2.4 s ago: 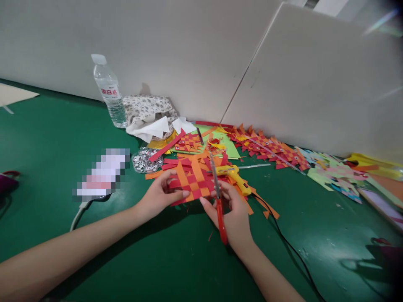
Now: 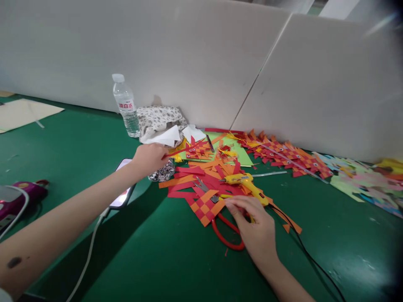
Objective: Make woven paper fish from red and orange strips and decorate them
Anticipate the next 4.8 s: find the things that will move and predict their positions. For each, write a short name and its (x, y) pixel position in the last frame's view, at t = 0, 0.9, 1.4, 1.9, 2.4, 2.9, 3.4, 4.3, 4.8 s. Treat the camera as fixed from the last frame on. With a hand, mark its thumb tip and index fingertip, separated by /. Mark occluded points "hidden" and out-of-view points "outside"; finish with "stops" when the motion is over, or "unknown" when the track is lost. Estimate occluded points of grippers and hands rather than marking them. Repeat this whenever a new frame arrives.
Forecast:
left hand: (168, 154)/(164, 157) (156, 159)/(157, 160) (149, 162)/(151, 165) (176, 152)/(175, 154) (214, 206)/(218, 208) (214, 203)/(212, 210) (217, 209)/(217, 215) (218, 215)/(221, 217) (218, 215)/(221, 217)
right hand: (229, 201)/(226, 202) (232, 204)/(230, 198) (227, 208)/(225, 207) (224, 211)/(222, 210) (218, 212)/(217, 207) (217, 214)/(211, 211) (221, 217)/(214, 208) (223, 217)/(217, 208) (223, 216)/(217, 209)

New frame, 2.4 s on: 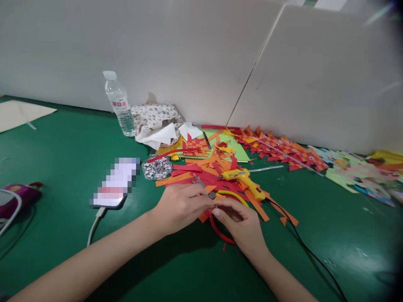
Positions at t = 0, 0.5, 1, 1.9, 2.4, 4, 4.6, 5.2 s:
left hand: (210, 201)/(214, 203) (210, 199)/(208, 205) (213, 204)/(213, 211) (214, 210)/(218, 212) (214, 210)/(218, 212) (148, 161)/(148, 164) (166, 156)/(164, 153) (166, 160)/(169, 151)
right hand: (214, 208)/(213, 202) (214, 209)/(208, 207) (218, 212)/(210, 204) (219, 212)/(213, 203) (220, 211)/(213, 204) (212, 215)/(213, 202) stops

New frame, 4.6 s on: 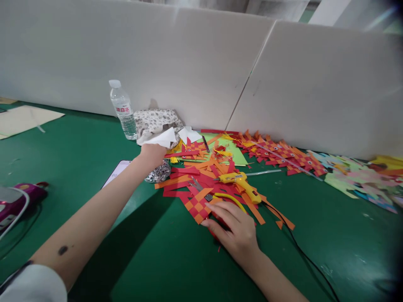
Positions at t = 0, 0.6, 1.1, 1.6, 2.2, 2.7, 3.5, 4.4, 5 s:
left hand: (166, 159)/(164, 156) (165, 162)/(168, 154) (162, 157)/(161, 157) (203, 202)/(197, 200) (202, 199)/(195, 196) (201, 199)/(190, 195) (201, 200)/(187, 197) stops
right hand: (206, 216)/(207, 205) (206, 217)/(208, 205) (205, 217)/(207, 204) (203, 206)/(203, 197) (203, 200)/(201, 197) (202, 202)/(201, 203) stops

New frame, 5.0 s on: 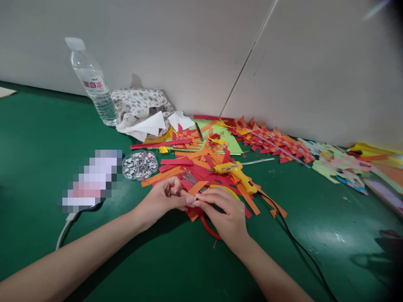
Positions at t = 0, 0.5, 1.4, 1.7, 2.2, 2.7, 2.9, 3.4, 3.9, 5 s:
left hand: (196, 197)/(177, 192) (196, 197)/(177, 192) (197, 197)/(176, 193) (197, 198)/(175, 194) (202, 204)/(190, 201) (202, 204)/(195, 206) stops
right hand: (197, 199)/(196, 198) (197, 200)/(196, 198) (198, 199)/(195, 197) (198, 200)/(195, 198) (201, 204)/(202, 201) (201, 205)/(204, 204) (201, 206)/(203, 203) (202, 205)/(204, 203) (201, 206)/(204, 202) (203, 203)/(206, 201)

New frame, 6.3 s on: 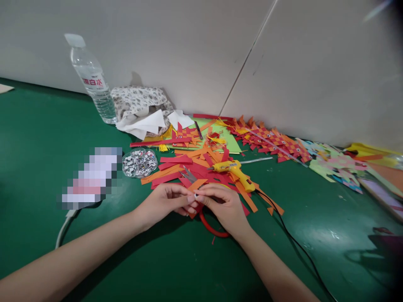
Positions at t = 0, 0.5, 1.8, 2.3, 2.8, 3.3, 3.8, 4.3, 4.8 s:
right hand: (198, 194)/(196, 192) (198, 195)/(196, 193) (198, 197)/(196, 194) (197, 198)/(196, 194) (197, 198)/(196, 194) (198, 198)/(196, 194) (196, 199)/(196, 194) (202, 188)/(199, 192) (197, 193)/(197, 201)

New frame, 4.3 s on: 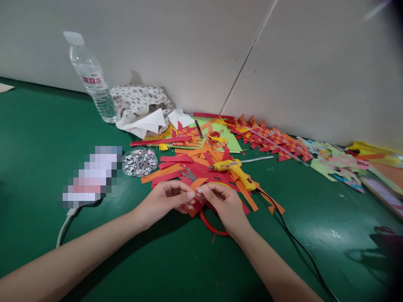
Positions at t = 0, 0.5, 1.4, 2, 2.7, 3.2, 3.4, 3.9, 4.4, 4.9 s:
small googly eye: (199, 190) (195, 197) (198, 204) stops
left hand: (197, 194)/(194, 196) (198, 200)/(199, 196) (201, 206)/(202, 203) stops
right hand: (203, 187)/(199, 191) (197, 192)/(197, 200) (209, 201)/(203, 202) (211, 205)/(203, 204) stops

